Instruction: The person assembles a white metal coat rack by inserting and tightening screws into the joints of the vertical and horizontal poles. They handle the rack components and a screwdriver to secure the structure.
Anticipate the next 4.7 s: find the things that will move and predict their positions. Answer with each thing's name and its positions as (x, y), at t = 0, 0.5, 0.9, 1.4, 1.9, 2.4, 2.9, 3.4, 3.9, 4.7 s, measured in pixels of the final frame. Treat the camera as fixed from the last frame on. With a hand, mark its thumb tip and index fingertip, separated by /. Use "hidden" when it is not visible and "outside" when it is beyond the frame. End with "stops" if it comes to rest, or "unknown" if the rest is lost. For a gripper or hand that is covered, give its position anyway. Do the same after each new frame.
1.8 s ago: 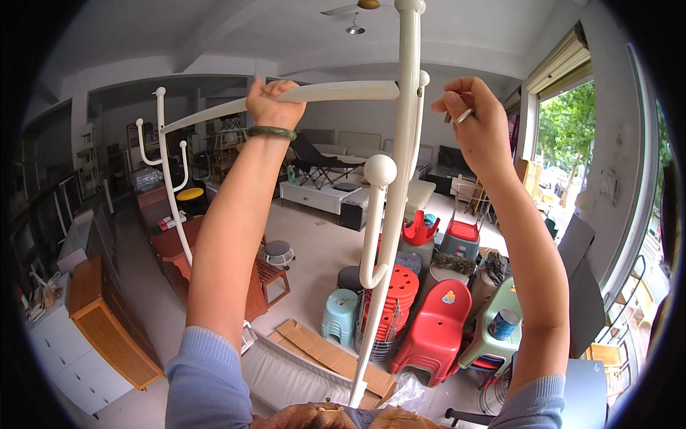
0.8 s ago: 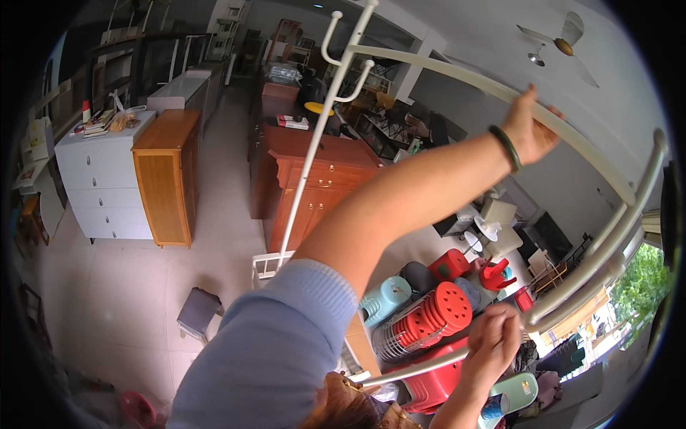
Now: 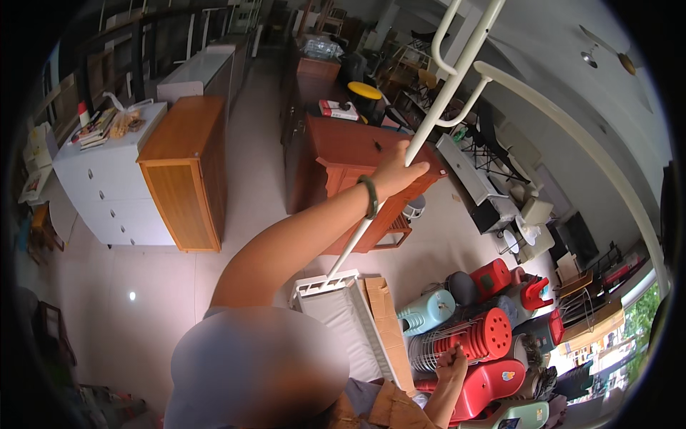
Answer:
white metal coat rack: (386, 198) (426, 136) (442, 165) (447, 186) (347, 249) (220, 287) (224, 189) (211, 204) (223, 200) (232, 197)
metal hex key: hidden hidden hidden (411, 174) (315, 150) (218, 181) hidden hidden hidden outside
left hand: (429, 166)/(412, 146) (427, 143)/(426, 154) (416, 174)/(418, 184) (394, 181)/(406, 183) (314, 189)/(332, 197) (392, 201)/(387, 218) outside unknown
right hand: (462, 345)/(458, 343) (486, 325)/(483, 321) (461, 254)/(455, 250) (414, 163)/(430, 166) (345, 154)/(361, 163) (249, 187)/(256, 202) (155, 174)/(154, 193) outside unknown

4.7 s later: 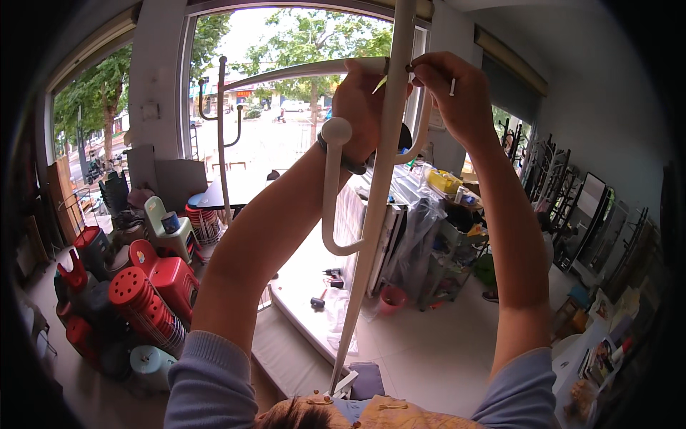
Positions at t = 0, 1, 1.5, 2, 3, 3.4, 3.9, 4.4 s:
metal hex key: (452, 87) (425, 82) (427, 84) (424, 82) (423, 72) (454, 101) (421, 66) (419, 69)
left hand: (347, 60)/(391, 68) (350, 63)/(392, 70) (354, 60)/(400, 70) (362, 55)/(395, 66) (364, 56)/(394, 65) (365, 54)/(406, 69) stops
right hand: (419, 71)/(415, 66) (413, 71)/(415, 70) (417, 77)/(421, 76) (410, 68)/(423, 70) (411, 56)/(422, 59) (444, 91)/(449, 95) (429, 66)/(435, 65) (427, 73)/(431, 71)

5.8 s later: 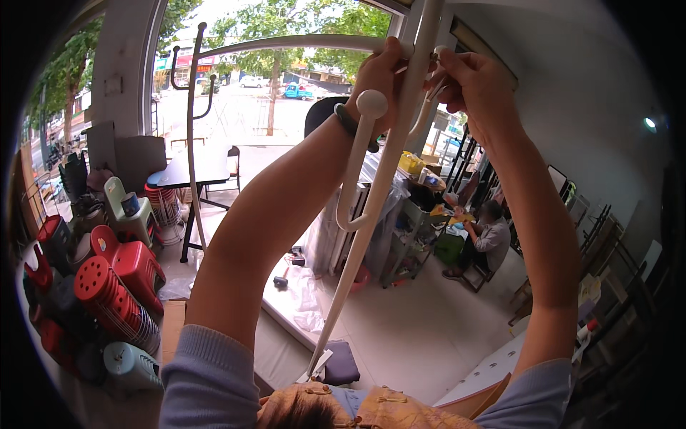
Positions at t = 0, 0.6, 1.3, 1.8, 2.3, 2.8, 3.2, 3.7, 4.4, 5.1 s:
metal hex key: (436, 86) (434, 87) (446, 63) (441, 84) (442, 72) (433, 76) (457, 79) (456, 61) (460, 70) (459, 63)
right hand: (444, 54)/(436, 68) (440, 80)/(434, 67) (457, 50)/(448, 59) (421, 116)/(428, 117) (415, 104)/(419, 83) (437, 90)/(439, 72) (473, 67)/(475, 62) (480, 66)/(484, 68) (478, 89)/(481, 80) (479, 76)/(481, 64)

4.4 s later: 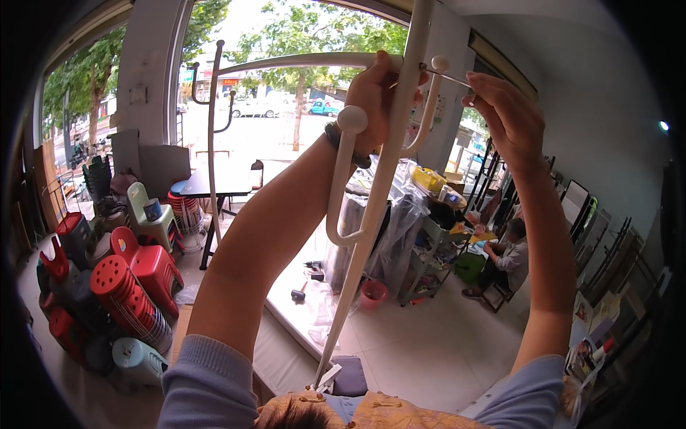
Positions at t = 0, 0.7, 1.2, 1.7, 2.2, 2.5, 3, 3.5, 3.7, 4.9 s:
metal hex key: (452, 78) (450, 72) (444, 77) (453, 77) (451, 74) (447, 77) (447, 77) (449, 73) (452, 72) (431, 73)
left hand: (379, 54)/(413, 70) (378, 54)/(415, 66) (378, 54)/(413, 68) (381, 54)/(415, 67) (381, 53)/(416, 68) (380, 55)/(413, 69) (382, 73)/(382, 52) (392, 72)/(382, 72) stops
right hand: (473, 96)/(473, 86) (472, 82)/(473, 70) (463, 85)/(464, 90) (480, 62)/(471, 85) (474, 74)/(476, 85) (462, 86)/(467, 91) (464, 102)/(468, 83) (476, 50)/(478, 85) (472, 55)/(479, 79) (433, 79)/(435, 73)

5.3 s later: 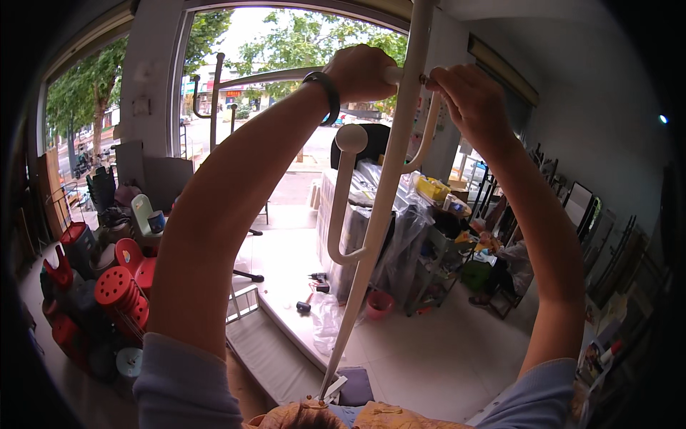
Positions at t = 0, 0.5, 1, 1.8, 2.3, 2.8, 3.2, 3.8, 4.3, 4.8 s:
white metal coat rack: (371, 251) (372, 253) (381, 255) (365, 259) (347, 311) (332, 349) (298, 404) (308, 377) (313, 375) (275, 376)
metal hex key: (430, 83) (434, 82) (437, 82) (434, 112) hidden hidden hidden (381, 293) (350, 268) (259, 211)
left hand: (393, 85)/(386, 82) (391, 81)/(385, 79) (392, 83)/(393, 79) (383, 64)/(377, 58) unknown
right hand: (433, 85)/(434, 80) (429, 74)/(423, 89) (442, 84)/(443, 100) (435, 70)/(433, 95) unknown

